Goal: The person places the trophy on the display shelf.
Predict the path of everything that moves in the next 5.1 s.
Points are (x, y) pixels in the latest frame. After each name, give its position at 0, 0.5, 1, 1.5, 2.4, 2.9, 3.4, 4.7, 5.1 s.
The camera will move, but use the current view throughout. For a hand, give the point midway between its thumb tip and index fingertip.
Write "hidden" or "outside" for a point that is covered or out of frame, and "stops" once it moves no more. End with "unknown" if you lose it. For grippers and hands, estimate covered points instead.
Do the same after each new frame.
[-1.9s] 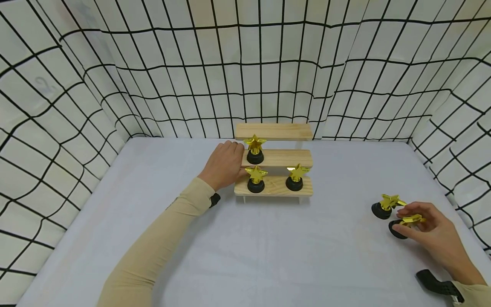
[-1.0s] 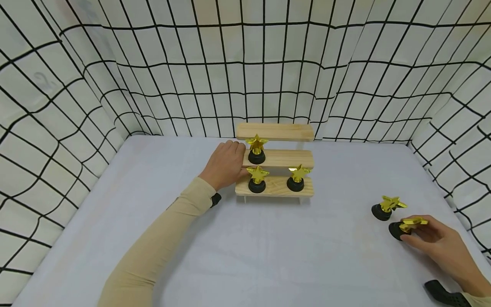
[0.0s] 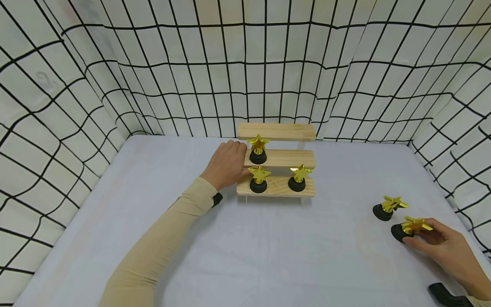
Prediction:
gold star trophy with black base: (408, 228) (413, 224) (420, 215) (414, 200) (386, 183) (371, 173) (357, 163) (324, 145) (315, 150)
right hand: (392, 230) (398, 225) (405, 217) (401, 202) (376, 187) (360, 179) (345, 169) (312, 149) (304, 153)

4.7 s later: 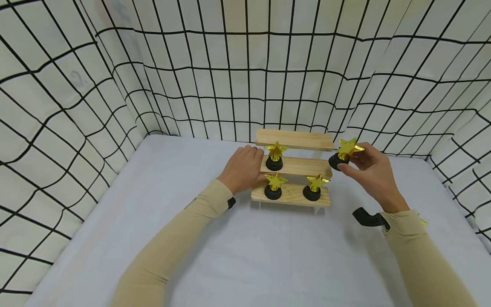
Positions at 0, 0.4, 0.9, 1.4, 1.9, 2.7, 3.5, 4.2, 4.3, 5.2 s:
gold star trophy with black base: (343, 154) (333, 159) (326, 160) (323, 160) (319, 160) stops
right hand: (330, 158) (321, 161) (315, 164) (312, 163) (308, 162) (315, 162) (353, 167) (400, 182) (404, 184) (409, 205)

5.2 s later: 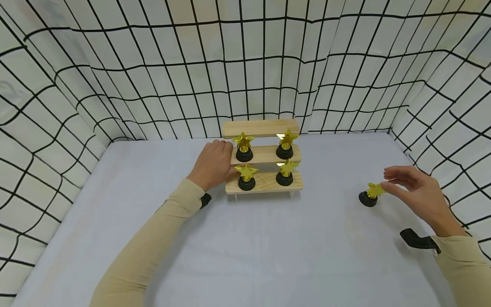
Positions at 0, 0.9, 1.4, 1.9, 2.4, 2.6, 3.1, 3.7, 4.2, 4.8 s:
gold star trophy with black base: (371, 194) (371, 195) (368, 196) (364, 186) (359, 175) (357, 170) (357, 159) (336, 136) (318, 121) (298, 110)
right hand: (373, 180) (360, 198) (357, 198) (352, 189) (351, 177) (349, 174) (348, 162) (331, 140) (313, 125) (293, 114)

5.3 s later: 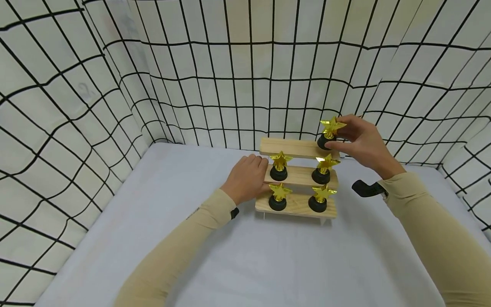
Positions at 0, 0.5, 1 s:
gold star trophy with black base: (329, 134) (315, 136) (307, 139)
right hand: (318, 135) (304, 136) (296, 140)

